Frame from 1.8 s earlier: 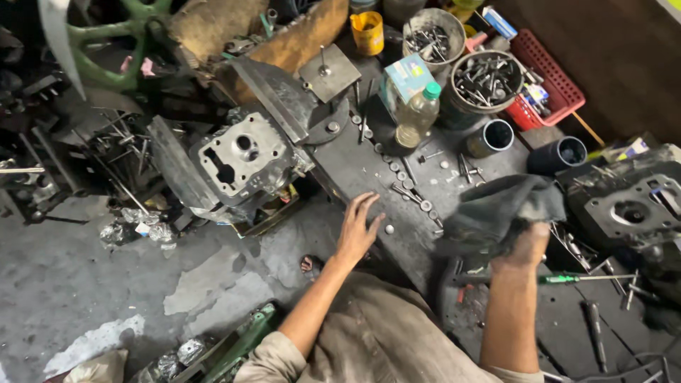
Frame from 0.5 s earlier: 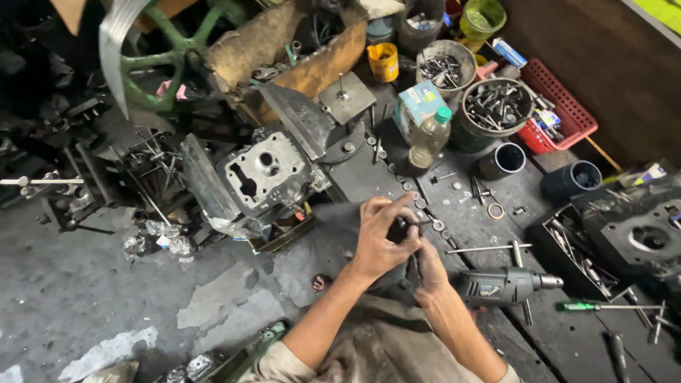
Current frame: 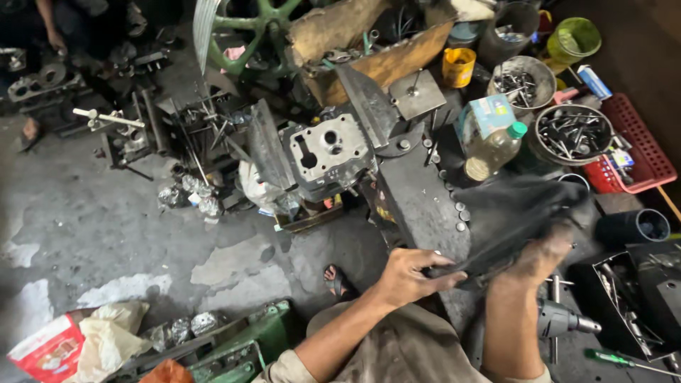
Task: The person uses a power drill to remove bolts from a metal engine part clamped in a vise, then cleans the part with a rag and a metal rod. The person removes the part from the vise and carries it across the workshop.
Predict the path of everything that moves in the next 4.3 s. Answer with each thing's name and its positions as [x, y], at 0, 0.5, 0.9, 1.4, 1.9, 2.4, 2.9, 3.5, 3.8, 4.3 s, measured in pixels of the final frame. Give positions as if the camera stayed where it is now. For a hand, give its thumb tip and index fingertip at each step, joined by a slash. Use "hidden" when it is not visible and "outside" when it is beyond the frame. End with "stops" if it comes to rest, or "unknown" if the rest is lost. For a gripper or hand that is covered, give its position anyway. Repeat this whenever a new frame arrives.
dark grey rag: [513, 221] [443, 237] [453, 240] [413, 224] [420, 220] [406, 237] [403, 240] [439, 179] [340, 221] [356, 200]
steel engine valve: [572, 221] [456, 236] [482, 223] [413, 246] [434, 253] [410, 254] [405, 249] [397, 251] hidden hidden
left hand: [455, 283]/[449, 268] [412, 271]/[414, 241] [415, 297]/[412, 279] [412, 266]/[405, 252] [421, 290]/[439, 285] [412, 266]/[405, 272] [407, 269]/[412, 271] [386, 278]/[379, 285] [371, 270]/[363, 265] [343, 278]/[351, 263]
right hand: [545, 245]/[545, 221] [474, 231]/[464, 220] [488, 218]/[478, 206] [425, 238]/[426, 228] [438, 225]/[446, 207] [421, 232]/[403, 239] [423, 260]/[408, 256] [428, 215]/[414, 219] [406, 235]/[396, 239] [384, 201]/[375, 199]

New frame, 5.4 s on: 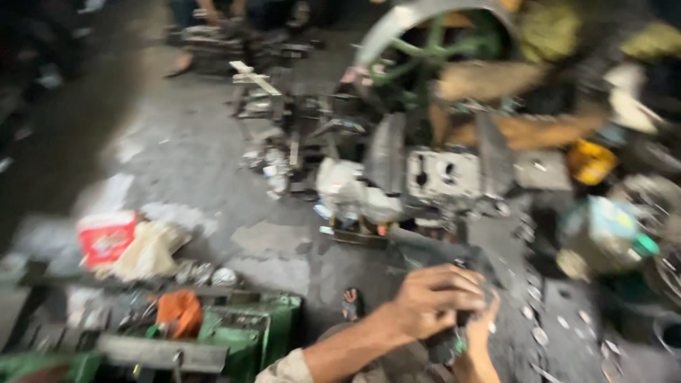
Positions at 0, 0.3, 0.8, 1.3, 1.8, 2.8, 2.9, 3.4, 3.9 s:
dark grey rag: [447, 261] [475, 304] [467, 330] [469, 332] [493, 297] [557, 346] [588, 352] [503, 294] [499, 289]
steel engine valve: hidden hidden hidden [478, 314] [545, 317] [642, 340] outside [542, 307] [547, 307]
left hand: [461, 308]/[481, 306] [457, 310]/[482, 313] [463, 318]/[477, 308] [458, 319]/[471, 301] [500, 325]/[494, 307] [501, 349]/[508, 334] [493, 368]/[505, 353] [556, 349]/[569, 341] [545, 349]/[571, 353]
right hand: [478, 293]/[471, 280] [473, 295]/[469, 282] [465, 331]/[471, 326] [485, 346]/[494, 350] [501, 336]/[500, 307] [634, 346]/[621, 331] [658, 362]/[653, 344] [530, 317]/[529, 317] [550, 318]/[549, 307]

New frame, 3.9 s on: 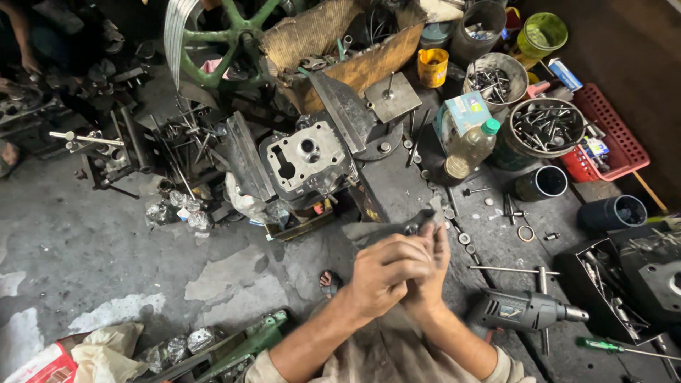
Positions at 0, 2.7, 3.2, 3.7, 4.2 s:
dark grey rag: [385, 230] hidden [302, 171] [346, 167] [335, 161]
steel engine valve: [412, 231] hidden [384, 111] stops
left hand: [416, 274]/[428, 270] [299, 263]/[301, 254] [305, 222]/[256, 169] [305, 216]/[260, 161] [304, 214]/[260, 162]
right hand: [430, 232]/[427, 221] [373, 198]/[380, 185] [299, 197]/[313, 175] [335, 151]/[324, 148] [340, 166]/[319, 165]

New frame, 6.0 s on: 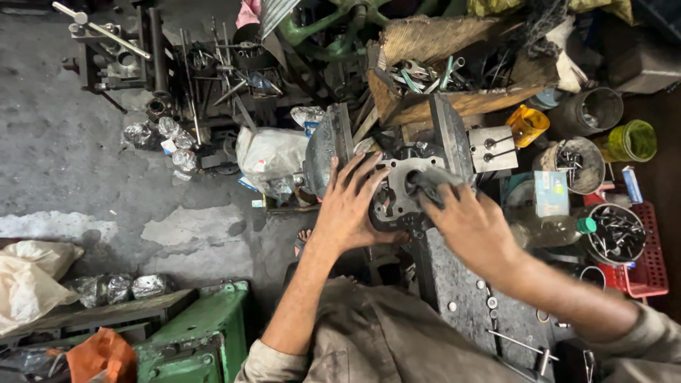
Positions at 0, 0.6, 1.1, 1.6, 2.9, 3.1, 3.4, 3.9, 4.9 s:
dark grey rag: [431, 186] [438, 197] [433, 194] [427, 291] [464, 242] [451, 197] [428, 193] [443, 253] [450, 191]
left hand: [403, 238]/[386, 165] [400, 237]/[387, 167] [398, 237]/[388, 167] [406, 252]/[403, 199] [399, 176]/[400, 162] [390, 166]/[397, 150] [388, 166]/[394, 157] [388, 166]/[392, 152] [386, 167]/[391, 162]
right hand: [445, 213]/[420, 183] [436, 212]/[436, 190] [431, 212]/[431, 202] [446, 325]/[444, 309] [457, 247]/[456, 226] [453, 215]/[460, 194] [438, 213]/[427, 192] [424, 234]/[429, 223] [459, 227]/[422, 192]

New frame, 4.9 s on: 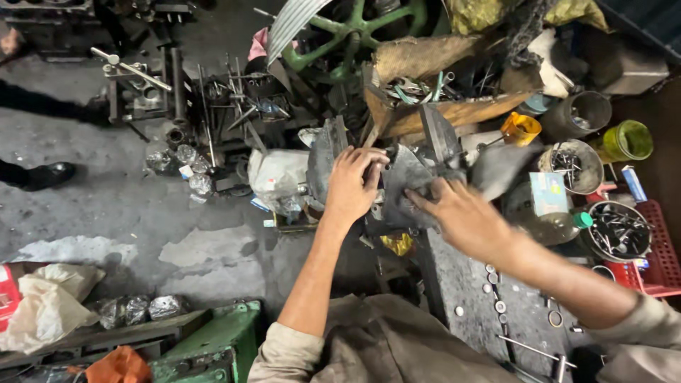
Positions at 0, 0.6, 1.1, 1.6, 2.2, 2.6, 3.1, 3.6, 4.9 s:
dark grey rag: [436, 183] [448, 173] [439, 213] [414, 187] [463, 194] [424, 183] [427, 190] [427, 195] [453, 231]
right hand: [447, 216]/[411, 185] [472, 169]/[456, 146] [441, 181]/[430, 185] [421, 223]/[416, 194] [465, 192]/[462, 184] [423, 211]/[430, 205] [436, 225]/[431, 208] [444, 211]/[441, 203] [447, 192]/[452, 194]

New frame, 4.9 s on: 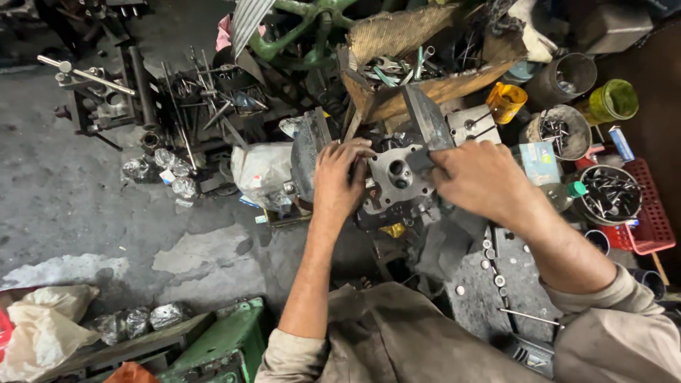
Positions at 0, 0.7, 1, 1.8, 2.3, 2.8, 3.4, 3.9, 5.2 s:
dark grey rag: [445, 218] [468, 189] [415, 183] [436, 288] [502, 219] [479, 204] stops
steel engine valve: [480, 133] [480, 133] [480, 133] [480, 133] [480, 133] [481, 141] [454, 175] [407, 174] [405, 182]
left hand: [364, 160]/[369, 155] [366, 159]/[369, 157] [366, 159]/[371, 157] [422, 284]/[421, 265] [454, 322]/[462, 296] [408, 298]/[412, 290] [376, 259]/[382, 238] [374, 231]/[379, 220] [375, 229]/[385, 220]
right hand: [435, 177]/[440, 177] [488, 172]/[472, 170] [409, 205]/[422, 207] [408, 330]/[416, 287] [494, 207]/[494, 197] [485, 131]/[498, 127] [450, 181]/[469, 148] [403, 179]/[409, 158] [406, 204]/[403, 182]

